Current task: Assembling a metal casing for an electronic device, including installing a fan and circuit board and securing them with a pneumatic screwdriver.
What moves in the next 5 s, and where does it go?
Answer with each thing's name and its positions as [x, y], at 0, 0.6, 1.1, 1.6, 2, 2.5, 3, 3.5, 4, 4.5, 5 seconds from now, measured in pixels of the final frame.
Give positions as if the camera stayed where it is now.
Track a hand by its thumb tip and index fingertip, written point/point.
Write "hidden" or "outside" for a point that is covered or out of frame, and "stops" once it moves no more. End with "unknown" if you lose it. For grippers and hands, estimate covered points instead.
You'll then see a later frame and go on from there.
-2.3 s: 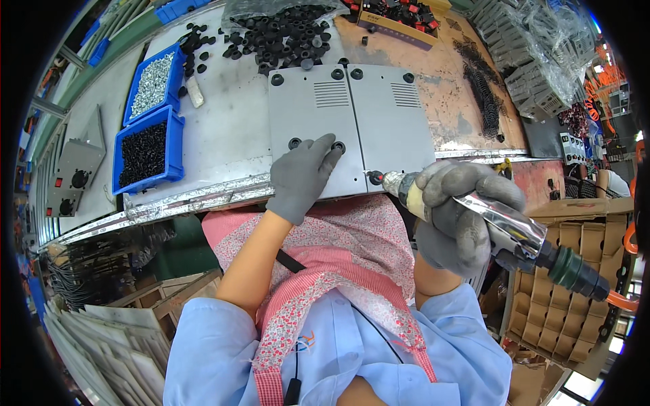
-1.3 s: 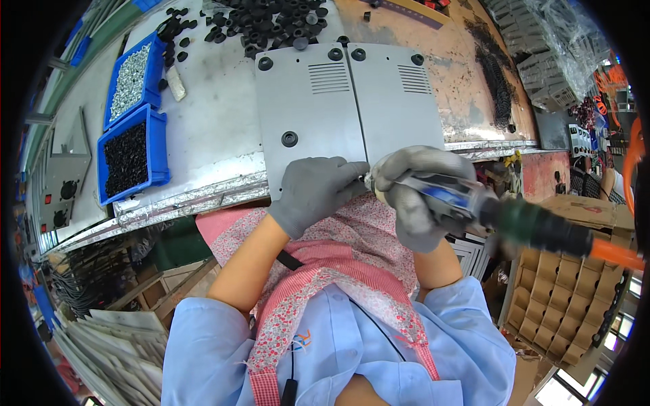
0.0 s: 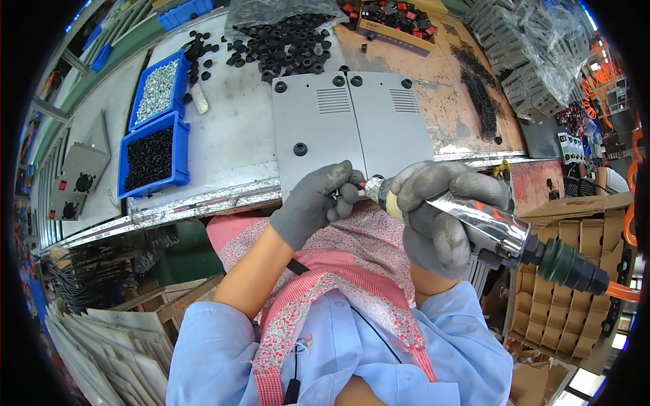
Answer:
pneumatic screwdriver: [482, 225] [476, 239] [477, 224] [406, 208] [357, 175] [342, 174] [403, 229] [472, 250] [369, 206] [428, 237] [432, 233]
gray vented metal casing: [317, 130] [317, 130] [317, 130] [317, 130] [317, 130] [317, 130] [333, 128] [367, 128] [366, 137] stops
black rubber foot: [300, 149] [300, 149] [300, 149] [293, 193] [292, 194] hidden hidden hidden [349, 184] stops
left hand: [342, 164]/[360, 180] [338, 157]/[358, 187] [312, 155]/[295, 142] [300, 202]/[296, 182] [301, 203]/[298, 187] [302, 201]/[297, 185] [323, 200]/[320, 182] [369, 195]/[373, 185] [296, 146]/[324, 173] [298, 111]/[316, 104] [319, 136]/[332, 131]
right hand: [451, 242]/[465, 176] [439, 254]/[455, 194] [463, 245]/[482, 183] [370, 216]/[373, 167] [299, 187]/[302, 152] [279, 193]/[271, 163] [320, 230]/[333, 174] [413, 246]/[437, 199] [380, 265]/[398, 234] [412, 248]/[440, 222] [420, 239]/[442, 224]

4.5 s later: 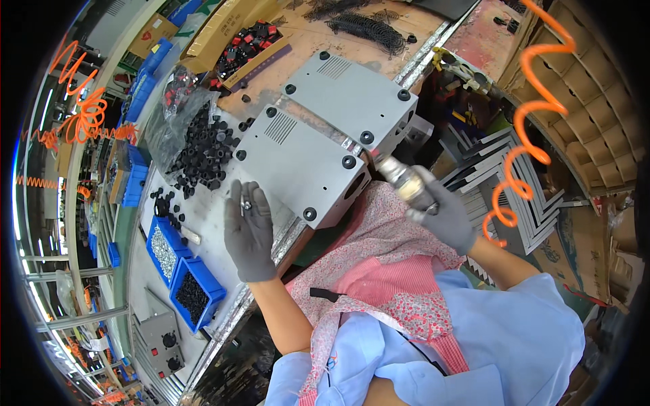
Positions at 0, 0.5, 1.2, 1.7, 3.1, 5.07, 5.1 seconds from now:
pneumatic screwdriver: [416, 191] [432, 176] [424, 195] [410, 203] [411, 225] [409, 241] [409, 242]
small silver screws: [246, 205] hidden hidden hidden hidden [348, 210] [347, 210]
left hand: [231, 202]/[239, 185] [262, 201]/[269, 187] [275, 203]/[282, 193] [281, 201]/[294, 194] [341, 190]/[357, 188] [337, 207]/[352, 203] [337, 208]/[351, 204]
right hand: [409, 212]/[416, 168] [423, 191]/[435, 159] [419, 213]/[427, 176] [408, 219]/[410, 181] [409, 244]/[405, 203] [407, 264]/[407, 219] [406, 264]/[406, 220]

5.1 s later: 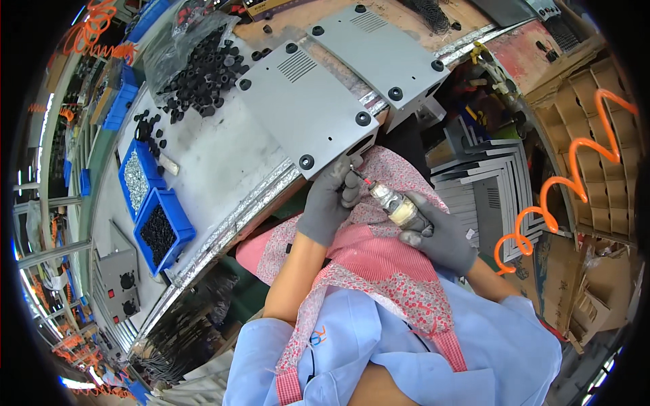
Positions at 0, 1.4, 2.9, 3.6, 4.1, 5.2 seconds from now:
pneumatic screwdriver: [408, 215] [358, 218] [512, 97] [496, 63] [481, 37] [481, 37]
small silver screws: [351, 166] [325, 174] hidden hidden hidden hidden
white plastic pallet board: [117, 249] [117, 249] [117, 249] [117, 249] [117, 249] [120, 262]
left hand: [341, 161]/[357, 161] [308, 173]/[339, 167] [328, 191]/[337, 178] [233, 202]/[243, 183] [118, 223]/[123, 197] [161, 283]/[149, 289]
right hand: [401, 238]/[409, 192] [364, 237]/[372, 201] [505, 111]/[515, 95] [464, 47]/[459, 36] [409, 75]/[404, 55] [433, 75]/[430, 58]

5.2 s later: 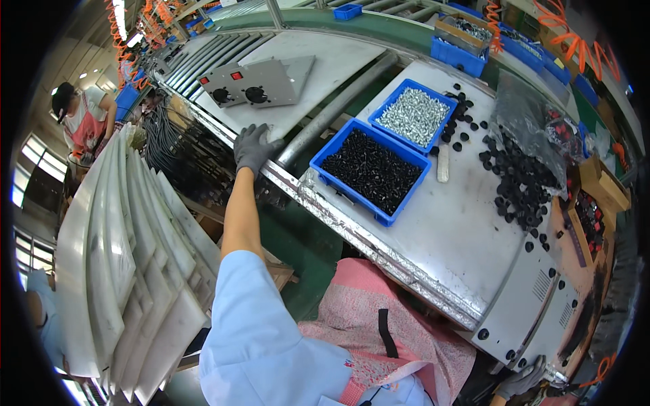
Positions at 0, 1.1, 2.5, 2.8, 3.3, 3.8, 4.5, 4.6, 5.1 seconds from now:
gray vented metal casing: [516, 302] [516, 302] [516, 302] [509, 288] [511, 301] [521, 281] [522, 263] stops
gray vented metal casing: [554, 325] [554, 325] [554, 325] [554, 325] [549, 330] [559, 349] [546, 287] [547, 283] [555, 290]
white plastic pallet board: [289, 81] [102, 111] [102, 111] [102, 111] [102, 111] hidden hidden hidden hidden
left hand: [279, 143]/[264, 126] [86, 279]/[95, 257] [435, 334]/[439, 331] [442, 342]/[457, 332] [465, 341]/[472, 342] [491, 307]/[497, 290] [505, 296]/[515, 293] [509, 287]/[514, 281] [519, 297]/[523, 277]
right hand: [532, 368]/[543, 359] [585, 324]/[583, 313] [505, 366]/[502, 360] [515, 371]/[513, 363] [529, 367]/[526, 356] [537, 368]/[537, 362] [495, 331]/[506, 317] [497, 328]/[508, 315] unknown

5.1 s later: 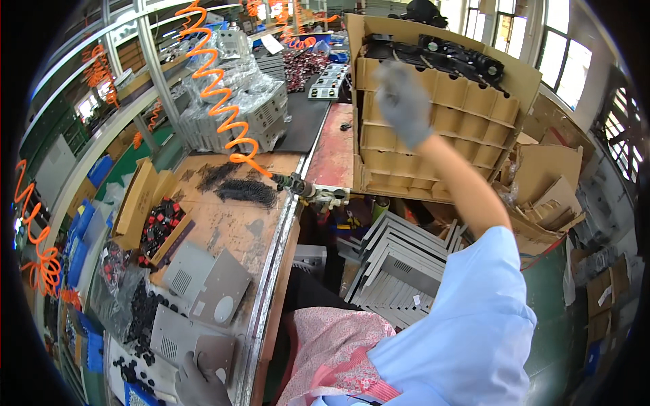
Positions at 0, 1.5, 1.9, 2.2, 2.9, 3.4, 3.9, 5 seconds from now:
black cooling fan: hidden [432, 53] outside [221, 245] [238, 351] [237, 340] [189, 291] [211, 301]
black cooling fan: hidden hidden [389, 7] [229, 258] [254, 367] [250, 359] [240, 329] [250, 328]
left hand: [202, 356]/[190, 355] [202, 357]/[194, 356] [198, 358]/[177, 349] [247, 333]/[196, 296] [268, 383]/[216, 339] [267, 372]/[209, 329] [256, 342]/[228, 312] [264, 332]/[245, 315]
right hand: [390, 85]/[380, 73] [426, 48]/[438, 37] [400, 3]/outside [256, 266]/[248, 235] [251, 331]/[228, 330] [260, 335]/[238, 330] [196, 279]/[188, 271] [216, 295]/[214, 292]

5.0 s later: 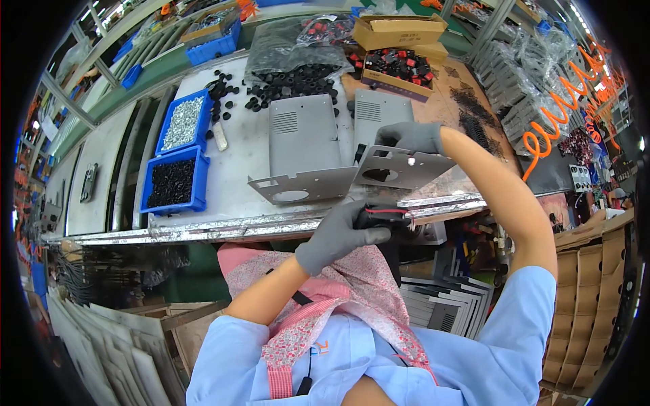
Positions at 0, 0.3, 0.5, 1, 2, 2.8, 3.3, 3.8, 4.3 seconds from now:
gray vented metal casing: [394, 147] [394, 147] [394, 147] [386, 146] [382, 142] [372, 142] stops
black cooling fan: [382, 217] [320, 216] [325, 209] [290, 214] [326, 231] [273, 207] [317, 233] [298, 205] [246, 176]
left hand: [388, 236]/[390, 204] [333, 234]/[328, 205] [331, 227]/[326, 199] [301, 232]/[298, 198] [328, 252]/[336, 226] [277, 226]/[281, 203] [319, 260]/[322, 226] [289, 218]/[289, 183] [250, 190]/[235, 163]
right hand: [387, 160]/[383, 153] [396, 161]/[392, 152] [400, 159]/[387, 154] [391, 142]/[394, 145] [397, 139]/[396, 145] [434, 167]/[418, 139] [333, 248]/[321, 212] [373, 229]/[365, 224] [300, 263]/[276, 238]

